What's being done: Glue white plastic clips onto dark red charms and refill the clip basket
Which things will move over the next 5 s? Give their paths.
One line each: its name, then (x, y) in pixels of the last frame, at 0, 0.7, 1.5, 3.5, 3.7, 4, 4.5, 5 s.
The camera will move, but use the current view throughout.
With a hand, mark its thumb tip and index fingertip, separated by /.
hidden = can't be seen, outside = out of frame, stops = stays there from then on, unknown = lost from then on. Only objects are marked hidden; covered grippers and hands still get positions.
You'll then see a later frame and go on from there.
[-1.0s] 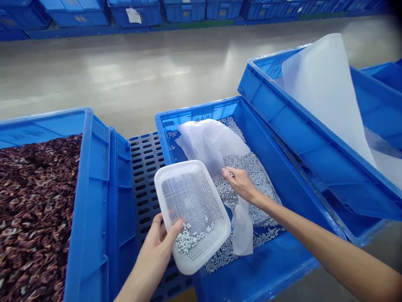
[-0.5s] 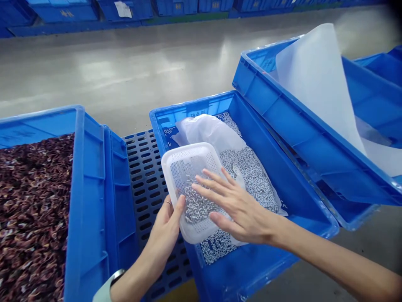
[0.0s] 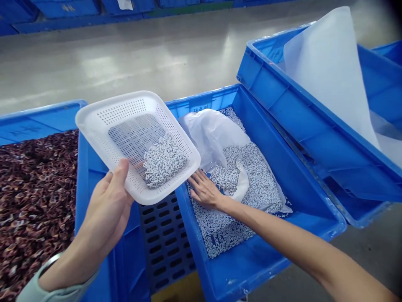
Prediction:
white perforated plastic basket: (139, 146) (164, 172) (205, 180) hidden hidden (225, 160) (228, 160) (223, 150)
left hand: (133, 156)/(138, 151) (151, 177)/(159, 174) (196, 182)/(195, 179) unknown
right hand: (190, 191)/(184, 175) (214, 257)/(214, 251) (211, 198)/(205, 180) (247, 186)/(248, 170) (247, 183)/(248, 176) (255, 177)/(256, 176) (239, 176)/(237, 156) (249, 191)/(249, 180)

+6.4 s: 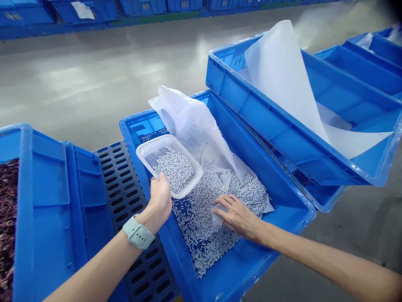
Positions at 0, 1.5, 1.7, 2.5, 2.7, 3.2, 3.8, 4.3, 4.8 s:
white perforated plastic basket: (170, 165) (179, 173) (185, 174) (176, 159) (176, 160) (180, 166) (188, 177) (197, 184) (192, 175)
left hand: (163, 170)/(163, 170) (167, 179)/(169, 174) (174, 178)/(176, 174) (165, 167)/(170, 163) (163, 167)/(167, 161) (168, 171)/(169, 167) (174, 181)/(178, 177) (181, 184)/(186, 182) (175, 176)/(181, 174)
right hand: (220, 216)/(214, 212) (202, 162)/(204, 158) (196, 150)/(198, 154) (193, 217)/(185, 195) (199, 242)/(183, 214) (216, 266)/(199, 268) (199, 273)/(201, 264) (188, 189)/(184, 182) (216, 244)/(196, 227)

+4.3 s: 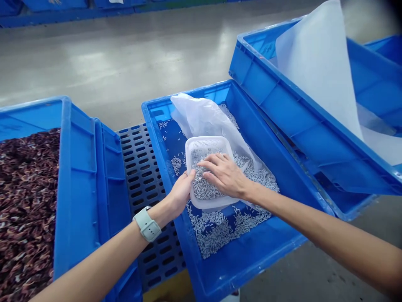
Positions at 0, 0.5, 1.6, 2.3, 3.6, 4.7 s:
white perforated plastic basket: (210, 171) (207, 161) (193, 139) (196, 145) (206, 157) (219, 170)
left hand: (196, 168)/(200, 168) (191, 160)/(195, 160) (176, 141)/(183, 141) (179, 147)/(184, 146) (188, 156)/(194, 158) (203, 164)/(206, 166)
right hand: (203, 172)/(199, 166) (226, 227)/(209, 208) unknown

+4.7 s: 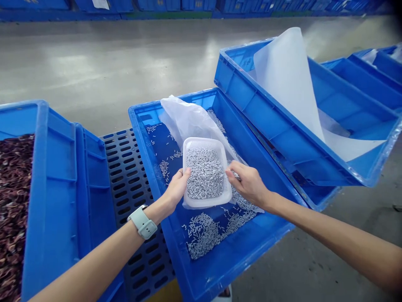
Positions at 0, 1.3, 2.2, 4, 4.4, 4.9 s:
white perforated plastic basket: (206, 172) (201, 164) (163, 143) (176, 167) (183, 172) (194, 171)
crumpled translucent white liner: (207, 133) (207, 133) (212, 165) hidden (207, 142) (207, 142)
left hand: (191, 167)/(194, 170) (185, 162)/(189, 164) (145, 147)/(152, 145) (156, 166)/(163, 163) (165, 169)/(170, 170) (178, 167)/(183, 167)
right hand: (225, 171)/(225, 176) (239, 200)/(244, 198) (205, 142)/(212, 127) unknown

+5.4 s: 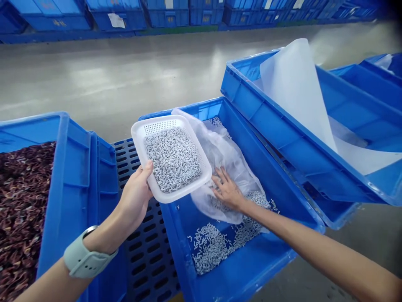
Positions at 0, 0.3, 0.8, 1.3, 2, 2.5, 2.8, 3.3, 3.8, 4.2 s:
white perforated plastic basket: (171, 157) (175, 166) (169, 182) (170, 182) (188, 181) (200, 178) (199, 174) (199, 182) (195, 187) (193, 187)
crumpled translucent white liner: (225, 168) (222, 209) (222, 193) (220, 192) (226, 206) stops
left hand: (153, 162)/(160, 158) (155, 167)/(161, 164) (147, 185)/(147, 177) (150, 180)/(148, 176) (167, 175)/(168, 177) (185, 175)/(187, 175) (186, 173)/(188, 172) (176, 178)/(177, 178) (171, 183)/(171, 185) (168, 181)/(169, 183)
right hand: (212, 189)/(210, 176) (208, 225)/(202, 210) (222, 147)/(223, 136) (211, 172)/(201, 163) (209, 151)/(211, 146) (208, 148)/(211, 150) (196, 176)/(194, 172) (206, 125)/(206, 117) (213, 162)/(211, 146) (201, 158)/(200, 144)

